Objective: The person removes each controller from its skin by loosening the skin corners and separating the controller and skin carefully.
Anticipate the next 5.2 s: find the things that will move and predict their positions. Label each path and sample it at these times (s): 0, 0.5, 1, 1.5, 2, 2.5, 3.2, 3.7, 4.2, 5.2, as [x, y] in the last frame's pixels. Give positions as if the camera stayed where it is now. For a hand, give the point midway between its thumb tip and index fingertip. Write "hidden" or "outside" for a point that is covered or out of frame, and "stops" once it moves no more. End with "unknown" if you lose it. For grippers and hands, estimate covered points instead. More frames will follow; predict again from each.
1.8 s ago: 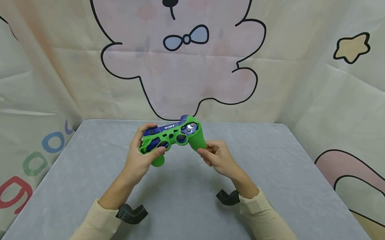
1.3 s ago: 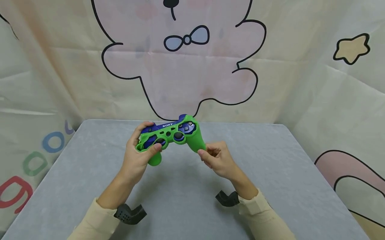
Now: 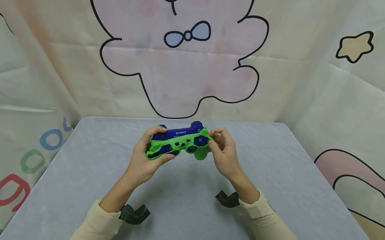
blue Sony game controller: [180, 137] [172, 131] [177, 135] [181, 138] [181, 138] [179, 136] [175, 134] [177, 139] [178, 146] [179, 150]
green silicone controller skin: [180, 144] [173, 139] [177, 143] [180, 146] [180, 146] [179, 144] [176, 142] [178, 147] [178, 153] [179, 157]
left hand: [171, 142] [165, 137] [169, 140] [172, 143] [174, 145] [170, 140] [167, 137] [171, 142] [172, 149] [175, 156]
right hand: [211, 138] [209, 144] [208, 131] [211, 135] [210, 138] [210, 140] [203, 137] [196, 142] [194, 148] [191, 153]

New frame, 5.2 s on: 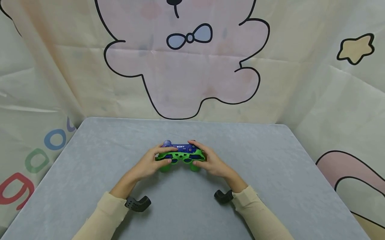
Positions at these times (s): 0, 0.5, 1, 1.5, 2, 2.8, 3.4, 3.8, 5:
left hand: [176, 156] [173, 155] [172, 154] [173, 156] [178, 156] [184, 163] [181, 156] [173, 155] [166, 153]

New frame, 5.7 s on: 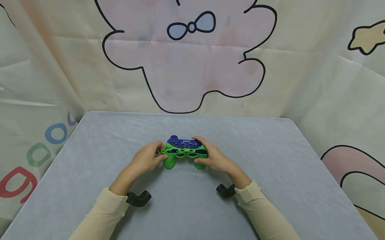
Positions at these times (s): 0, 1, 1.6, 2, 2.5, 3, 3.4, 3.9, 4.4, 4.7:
left hand: [168, 154] [173, 149] [173, 156] [172, 154] [174, 157] [174, 158] [173, 160] [173, 155] [174, 149] [175, 150]

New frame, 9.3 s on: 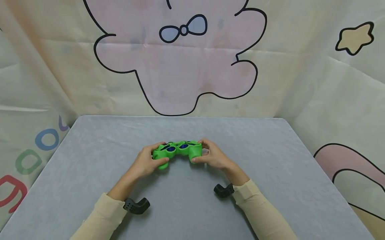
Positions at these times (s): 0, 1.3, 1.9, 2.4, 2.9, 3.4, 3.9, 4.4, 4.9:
right hand: [196, 154] [198, 158] [195, 154] [197, 156] [198, 160] [198, 160] [194, 146] stops

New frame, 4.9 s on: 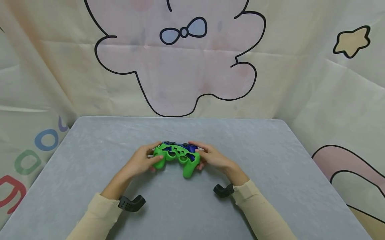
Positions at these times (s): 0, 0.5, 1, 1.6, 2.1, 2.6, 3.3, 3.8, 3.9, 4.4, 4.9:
left hand: [164, 149] [165, 151] [164, 154] [164, 158] [165, 157] [164, 155] stops

